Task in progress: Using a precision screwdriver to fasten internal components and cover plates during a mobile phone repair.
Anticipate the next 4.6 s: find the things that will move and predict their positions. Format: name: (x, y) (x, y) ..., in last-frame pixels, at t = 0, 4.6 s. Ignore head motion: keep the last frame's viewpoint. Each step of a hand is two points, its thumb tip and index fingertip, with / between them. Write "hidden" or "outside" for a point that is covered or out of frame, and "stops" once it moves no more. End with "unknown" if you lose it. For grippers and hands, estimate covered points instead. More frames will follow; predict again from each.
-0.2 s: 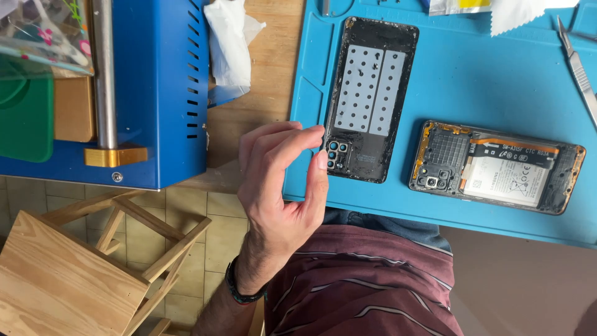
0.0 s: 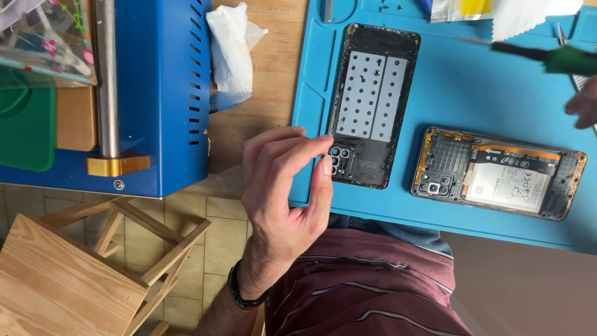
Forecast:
left hand: (323, 156)/(325, 144) (514, 186)/(519, 185)

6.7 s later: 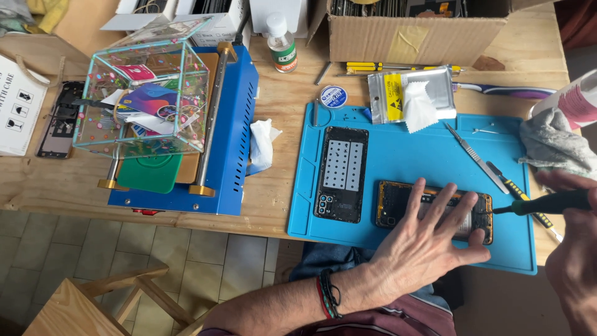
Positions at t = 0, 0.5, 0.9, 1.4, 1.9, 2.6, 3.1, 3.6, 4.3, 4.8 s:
green and black precision screwdriver: (530, 206) (528, 209) (525, 204) (546, 208) (548, 200) (532, 210) (529, 203) (531, 207) (532, 211) (506, 211)
left hand: (464, 236)/(472, 235) (495, 292)/(478, 237) (481, 250)/(469, 197) (483, 246)/(481, 189) (474, 247)/(477, 188) (466, 248)/(460, 193) (468, 250)/(461, 195) (468, 251)/(464, 195) (470, 251)/(469, 189) (438, 227)/(440, 212)
right hand: (572, 212)/(547, 178) (568, 213)/(580, 196) (577, 227)/(583, 181) (558, 215)/outside (594, 221)/outside (572, 204)/(577, 188) (587, 215)/(574, 183) (568, 217)/(589, 192) (565, 218)/(562, 191) (486, 202)/(477, 182)

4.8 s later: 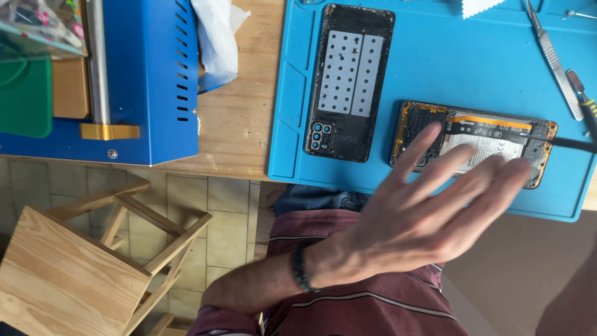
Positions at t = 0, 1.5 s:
green and black precision screwdriver: (583, 146) (448, 53)
left hand: (502, 181)/(521, 161) (341, 110)/(339, 89)
right hand: (556, 130)/(549, 100) (450, 60)/(481, 45)

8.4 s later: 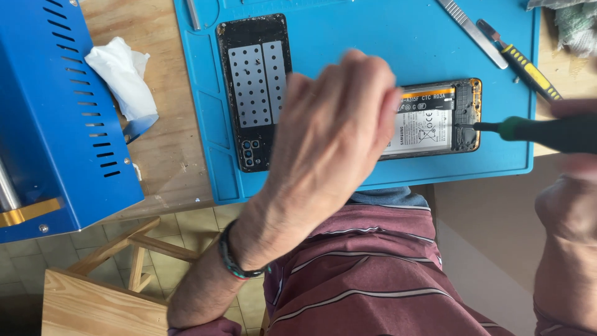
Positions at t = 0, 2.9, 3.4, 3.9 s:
green and black precision screwdriver: (530, 130) (537, 131) (540, 130) (544, 129)
left hand: (391, 88)/(378, 100) (408, 109)/(419, 132) (404, 110)/(417, 132) (425, 112)/(421, 130)
right hand: (586, 140)/(550, 116) (566, 138)/(546, 115) unknown

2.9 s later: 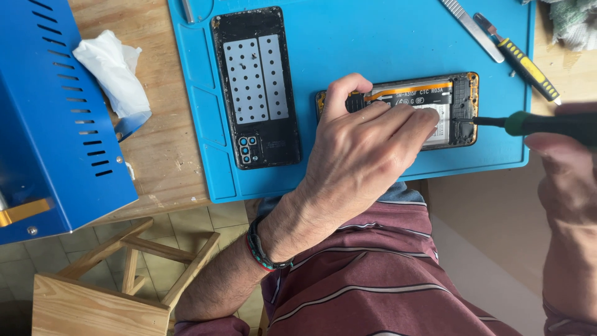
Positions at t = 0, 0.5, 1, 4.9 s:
left hand: (407, 103)/(417, 125) (403, 104)/(416, 125) (423, 106)/(420, 123) (238, 59)/(226, 64)

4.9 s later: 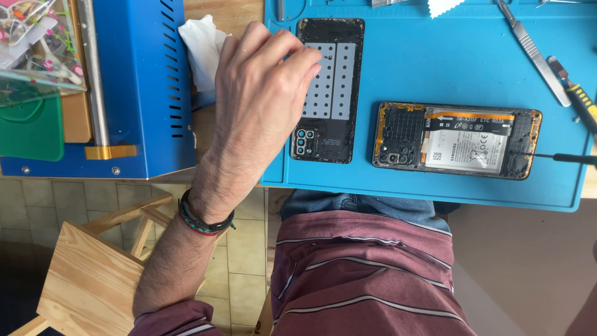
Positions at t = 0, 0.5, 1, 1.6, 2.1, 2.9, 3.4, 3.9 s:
left hand: (319, 64)/(309, 66) (326, 51)/(320, 63) (504, 154)/(490, 158) (488, 144)/(502, 160) (483, 138)/(507, 153) (552, 168)/(546, 163) (568, 163)/(551, 166) (567, 145)/(567, 144)

